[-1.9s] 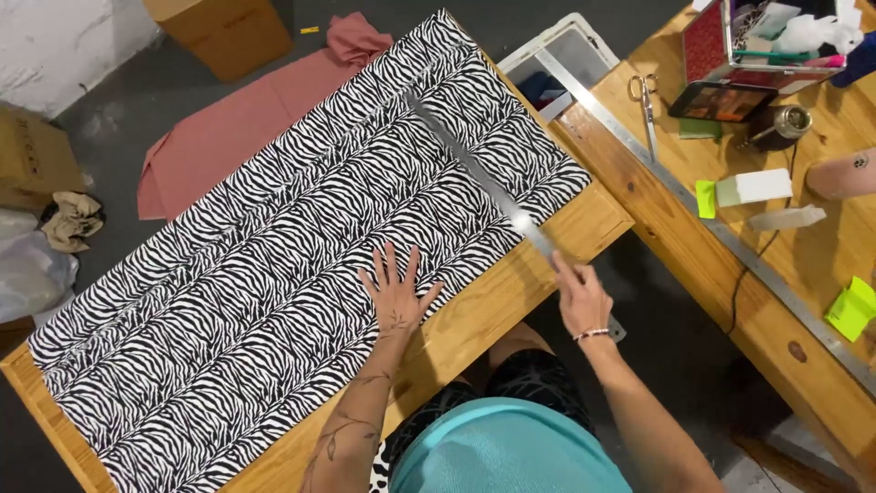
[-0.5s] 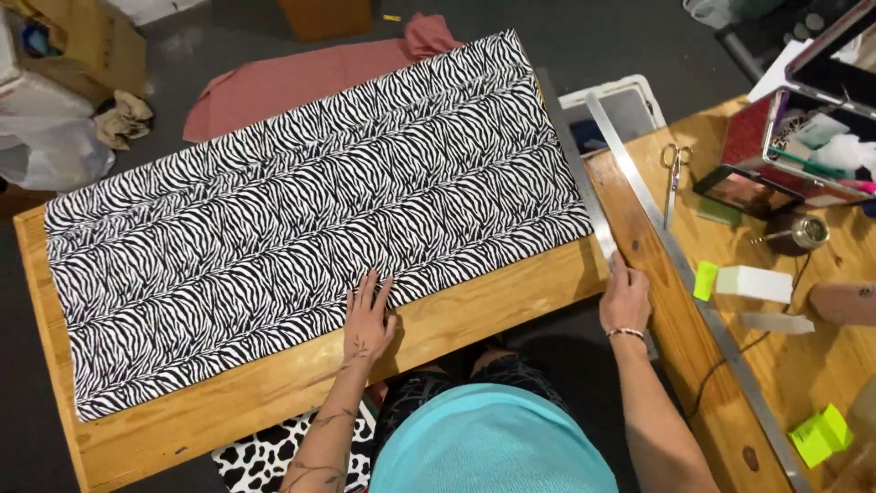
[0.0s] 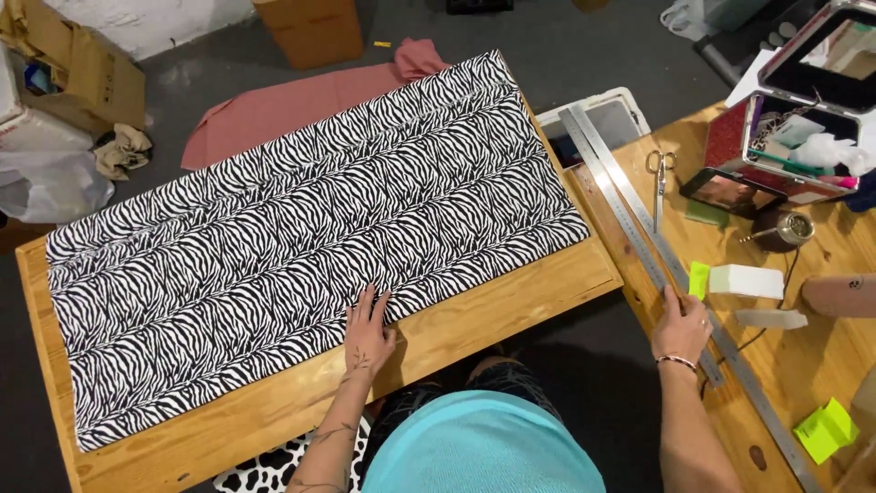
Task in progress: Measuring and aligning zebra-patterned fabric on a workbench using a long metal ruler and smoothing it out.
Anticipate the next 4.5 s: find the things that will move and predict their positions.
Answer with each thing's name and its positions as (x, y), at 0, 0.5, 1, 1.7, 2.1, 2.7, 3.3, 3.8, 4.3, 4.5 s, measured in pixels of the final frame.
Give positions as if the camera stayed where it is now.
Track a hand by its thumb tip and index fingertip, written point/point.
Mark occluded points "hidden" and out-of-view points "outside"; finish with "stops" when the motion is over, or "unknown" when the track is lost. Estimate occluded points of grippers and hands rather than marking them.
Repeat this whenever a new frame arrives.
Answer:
left hand: (385, 330)/(390, 290) (409, 335)/(391, 289) stops
right hand: (669, 304)/(667, 286) (478, 293)/(474, 262) (431, 317)/(429, 281) stops

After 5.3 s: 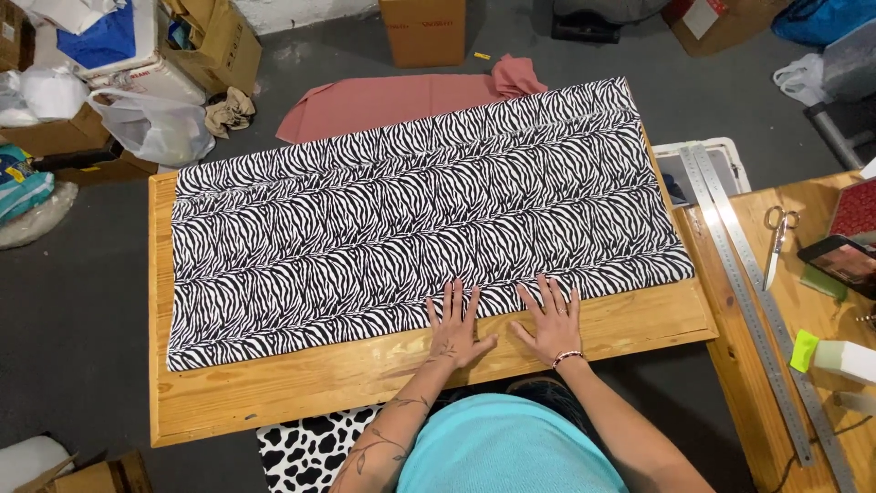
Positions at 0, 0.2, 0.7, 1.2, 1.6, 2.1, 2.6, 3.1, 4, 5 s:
left hand: (499, 336)/(479, 286) (498, 336)/(478, 286) (498, 336)/(478, 286) (498, 335)/(479, 287) (497, 336)/(478, 286) (464, 300)/(451, 276) (438, 312)/(393, 268) (440, 310)/(394, 267) (440, 307)/(393, 266) (437, 312)/(400, 272)
right hand: (511, 321)/(517, 285) (511, 322)/(517, 285) (512, 321)/(516, 285) (512, 321)/(518, 286) (513, 321)/(518, 285) (517, 307)/(524, 284) stops

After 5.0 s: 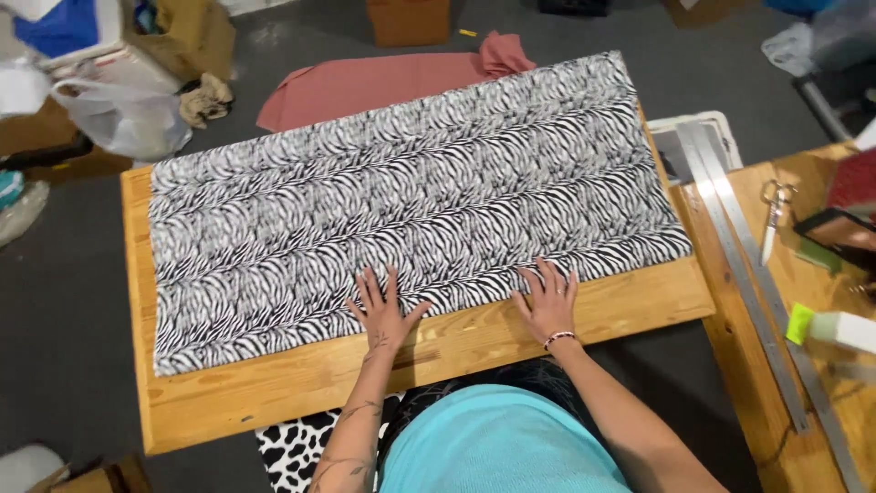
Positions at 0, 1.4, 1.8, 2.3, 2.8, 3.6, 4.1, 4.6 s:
long metal ruler: (788, 333) (788, 333) (788, 333) outside outside (590, 262) (394, 179) (383, 155)
left hand: (432, 304)/(392, 266) (481, 318)/(475, 282) (487, 319)/(471, 284) (474, 320)/(468, 283) (476, 318)/(465, 281) (495, 334)/(483, 289) (477, 333)/(471, 294) (421, 260)/(426, 259)
right hand: (515, 292)/(521, 270) (776, 323)/(778, 310) (758, 314)/(769, 295) (800, 386)/(802, 380) (819, 397)/(820, 383) (558, 257)/(559, 255) (401, 193)/(403, 187) (405, 191)/(387, 173)

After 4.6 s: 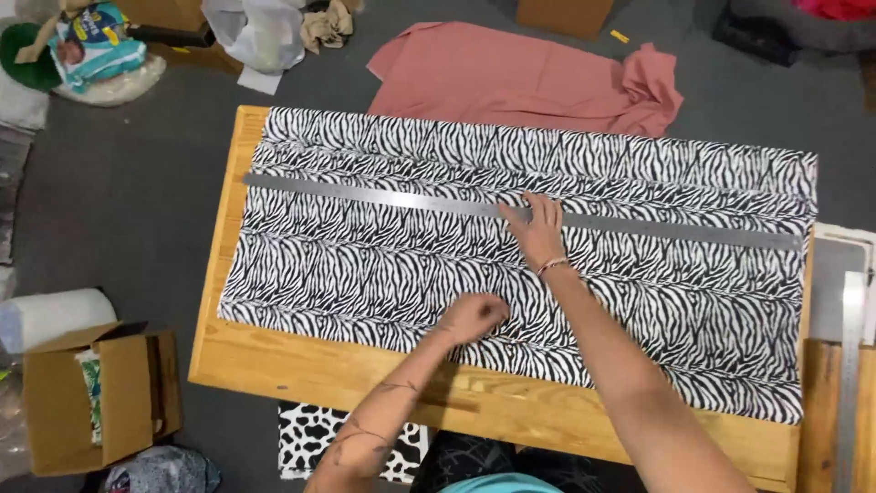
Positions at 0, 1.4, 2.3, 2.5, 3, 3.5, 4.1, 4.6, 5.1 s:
long metal ruler: (517, 214) (511, 192) (531, 189) (529, 189) (524, 193) (518, 190) (517, 190) (528, 191) (526, 192)
left hand: (506, 319)/(509, 316) (354, 178)/(322, 170) (346, 180)/(326, 167) (347, 179)/(326, 167) (343, 178)/(309, 171) (349, 179)/(319, 168) (347, 176)/(313, 169) stops
right hand: (508, 224)/(498, 201) (725, 232)/(749, 223) stops

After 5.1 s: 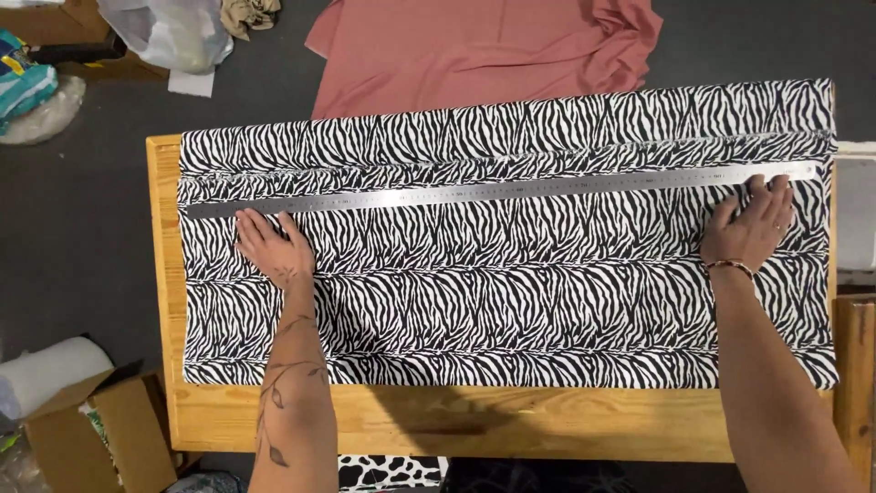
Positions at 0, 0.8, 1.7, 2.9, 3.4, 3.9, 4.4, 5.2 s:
long metal ruler: (495, 189) (496, 188) (494, 188) (497, 189) (499, 215) (494, 218) (494, 202) (499, 203)
left hand: (279, 212)/(243, 209) (278, 212)/(243, 207) (278, 212)/(245, 208) (405, 182)/(392, 152) (400, 227)/(401, 224) (397, 232)/(399, 220) (411, 234)/(394, 204) (415, 236)/(394, 206)
right hand: (733, 197)/(756, 180) (734, 197)/(756, 175) (735, 198)/(756, 180) (598, 175)/(609, 135) (621, 200)/(610, 198) (623, 203)/(610, 197) (611, 200)/(619, 172) (606, 197)/(624, 180)

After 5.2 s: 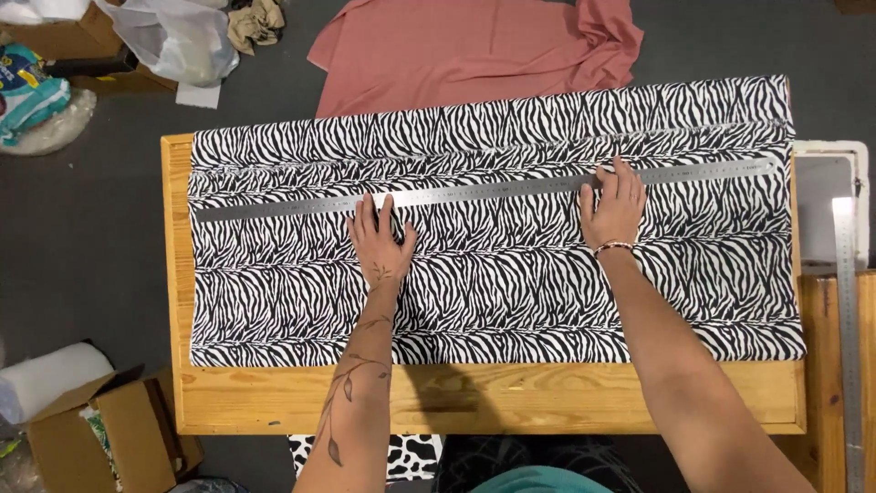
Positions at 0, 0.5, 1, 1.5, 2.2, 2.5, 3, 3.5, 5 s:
long metal ruler: (486, 192) (485, 194) (485, 193) (484, 188) (480, 168) (478, 145) (474, 136) (478, 135) (478, 124)
zebra-patterned fabric: (493, 230) (493, 230) (493, 230) (493, 230) (493, 230) (493, 230) (493, 230) (487, 229) (480, 203)
left hand: (409, 223)/(390, 195) (405, 223)/(383, 213) (405, 223)/(384, 207) (404, 222)/(386, 198) (404, 226)/(385, 194) stops
right hand: (583, 185)/(599, 170) (571, 193)/(578, 185) (576, 193)/(577, 183) (543, 215)/(531, 196) (489, 167)/(515, 134) (487, 140)/(515, 110) (487, 131)/(524, 94) (460, 179)/(476, 135) (481, 204)/(500, 163)

